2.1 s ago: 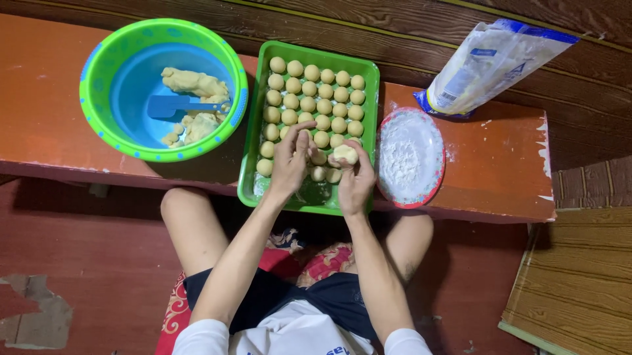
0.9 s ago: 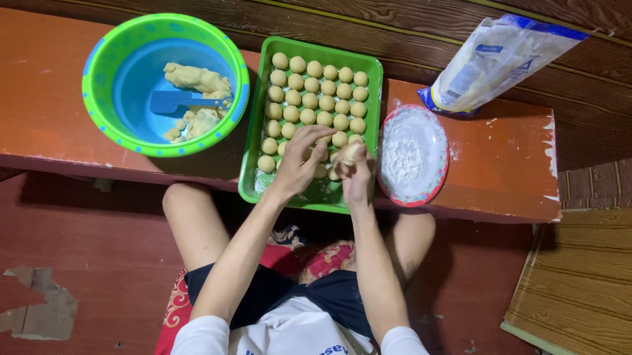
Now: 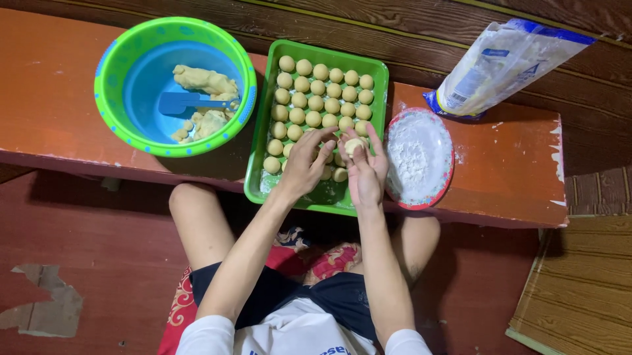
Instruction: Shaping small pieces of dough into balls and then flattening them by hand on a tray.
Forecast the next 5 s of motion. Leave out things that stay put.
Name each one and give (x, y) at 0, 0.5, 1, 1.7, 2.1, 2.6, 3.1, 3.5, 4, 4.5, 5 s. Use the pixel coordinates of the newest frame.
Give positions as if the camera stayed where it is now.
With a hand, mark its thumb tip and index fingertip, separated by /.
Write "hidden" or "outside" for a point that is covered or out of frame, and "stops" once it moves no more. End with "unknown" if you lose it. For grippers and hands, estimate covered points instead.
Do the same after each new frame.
small piece of pale yellow dough: (354, 147) (342, 154) (310, 137) (313, 138) (311, 134) (313, 134) (324, 141) (331, 140) (338, 155) (344, 153) (338, 154)
left hand: (331, 138)/(338, 127) (349, 165)/(353, 138) (302, 127)/(319, 130) (315, 135)/(317, 147) (314, 136)/(316, 122) (311, 126)/(325, 141) (323, 138)/(335, 131) (339, 138)/(335, 132) (330, 141)/(337, 141) (338, 145)/(341, 136) (323, 148)/(319, 138)
right hand: (357, 144)/(369, 126) (348, 145)/(356, 121) (355, 142)/(338, 133) (343, 149)/(339, 131) (335, 152)/(331, 136) (335, 149)/(332, 134) (326, 163)/(335, 128) (325, 155)/(346, 125) (324, 156)/(333, 141) (338, 154)/(349, 142) (335, 154)/(338, 139)

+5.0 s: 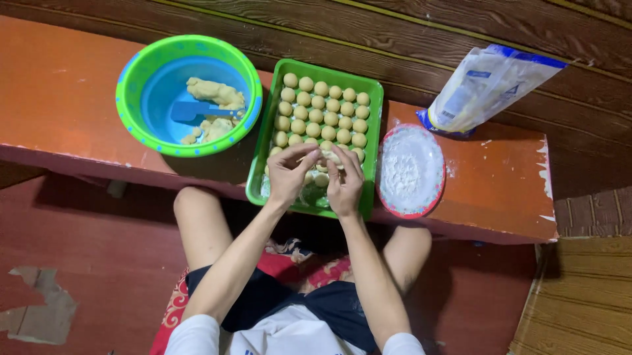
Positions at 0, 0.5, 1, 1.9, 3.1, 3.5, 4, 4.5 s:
small piece of pale yellow dough: (334, 158) (351, 154) (360, 159) (326, 168) (333, 156) (317, 147) (312, 152) (323, 150)
left hand: (319, 152)/(317, 143) (199, 98)/(195, 89) (199, 108)/(202, 94) (317, 163)/(328, 156) (339, 158)/(345, 151) (328, 156)/(318, 122) (317, 149)/(319, 153) (318, 143)/(331, 144)
right hand: (331, 158)/(334, 144) (358, 150)/(349, 141) (370, 149)/(363, 163) (326, 157)/(315, 174) (355, 152)/(338, 136) (349, 151)/(337, 142) (353, 148)/(347, 138) (352, 150)/(346, 140)

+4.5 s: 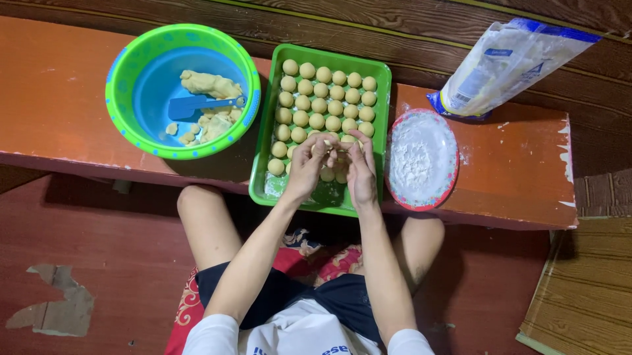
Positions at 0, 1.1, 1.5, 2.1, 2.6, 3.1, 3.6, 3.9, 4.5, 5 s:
small piece of pale yellow dough: (327, 145) (308, 148) (299, 144) (328, 162) (331, 158) (353, 156) (328, 147) (318, 150) (327, 152) (320, 152)
left hand: (322, 139)/(336, 138) (324, 135)/(322, 146) (297, 130)/(307, 141) (309, 139)/(342, 131) (306, 141)/(333, 131) (353, 169)/(350, 138) (330, 149)/(339, 131) (318, 140)/(332, 149) (327, 148)/(337, 155) (336, 154)/(327, 160)
right hand: (358, 144)/(352, 132) (354, 150)/(345, 144) (334, 156)/(334, 139) (324, 164)/(319, 148) (330, 158)/(326, 146) (361, 146)/(363, 133) (365, 152)/(350, 132) (350, 151)/(335, 137) stops

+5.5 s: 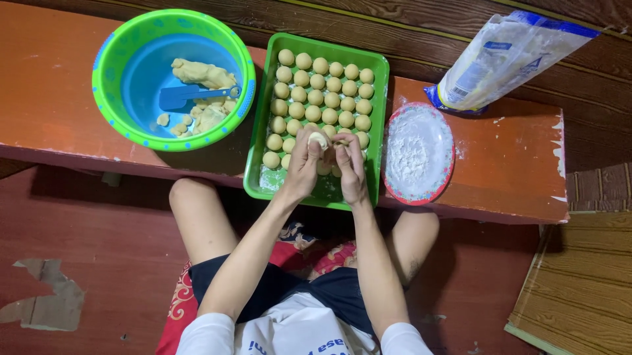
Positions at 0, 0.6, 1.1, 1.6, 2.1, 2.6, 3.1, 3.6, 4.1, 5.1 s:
small piece of pale yellow dough: (318, 140) (356, 146) (351, 139) (346, 145) (312, 149) (322, 132) (305, 135) (326, 141) (354, 147) (360, 153)
left hand: (314, 142)/(331, 149) (346, 159)/(333, 116) (345, 152)/(344, 127) (351, 160)/(350, 128) (313, 141)/(322, 147) (313, 132)/(332, 125) (317, 131)/(322, 138) (332, 151)/(338, 141) (344, 181)/(327, 111) (349, 152)/(348, 126)
right hand: (342, 146)/(333, 136) (361, 139)/(341, 138) (351, 137)/(348, 121) (347, 136)/(337, 123) (347, 160)/(324, 138) (352, 147)/(339, 133) (336, 149)/(330, 137) (334, 150)/(327, 131) (344, 148)/(336, 154) (373, 134)/(350, 160)

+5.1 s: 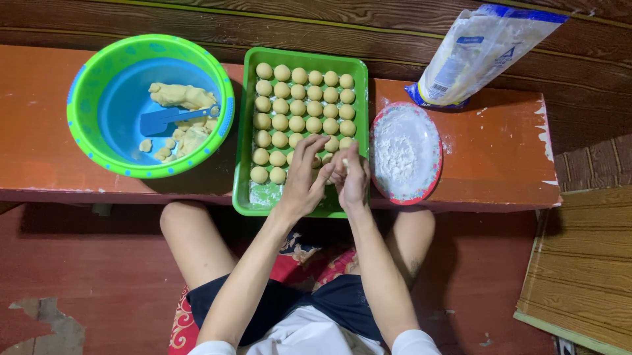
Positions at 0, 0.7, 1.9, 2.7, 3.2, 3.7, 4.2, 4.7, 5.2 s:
left hand: (333, 163)/(329, 137) (307, 153)/(308, 111) (274, 174)/(286, 133) (265, 155)/(299, 132) (266, 173)/(308, 156) (230, 175)/(296, 125) (217, 148)/(280, 114) (240, 235)/(236, 141) (270, 150)/(323, 144)
right hand: (356, 141)/(336, 169) (311, 163)/(291, 156) (312, 195)/(313, 133) (295, 212)/(302, 139) (285, 189)/(291, 123) (251, 270)/(250, 183) (256, 206)/(273, 135) (264, 210)/(264, 130) (304, 193)/(301, 127)

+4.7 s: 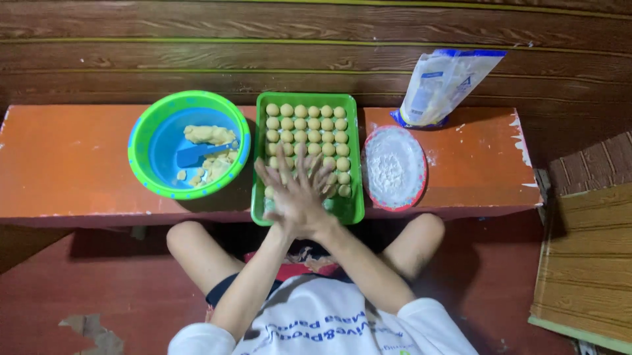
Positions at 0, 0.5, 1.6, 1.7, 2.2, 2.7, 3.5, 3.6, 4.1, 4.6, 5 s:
left hand: (257, 223)/(253, 162) (276, 168)/(317, 162) (272, 164)/(319, 154) (272, 165)/(319, 154) (252, 156)/(291, 136) (282, 157)/(287, 142) (313, 181)/(308, 167) (312, 179)/(311, 171) (301, 172)/(305, 174) (304, 175)/(301, 173) (309, 177)/(304, 167)
right hand: (274, 209)/(272, 154) (302, 197)/(299, 150) (275, 202)/(282, 151) (274, 204)/(273, 152) (266, 225)/(257, 170) (284, 172)/(284, 133) (311, 185)/(306, 164) (307, 184)/(306, 167) (304, 182)/(304, 170) (308, 176)/(306, 171) (309, 177)/(307, 170)

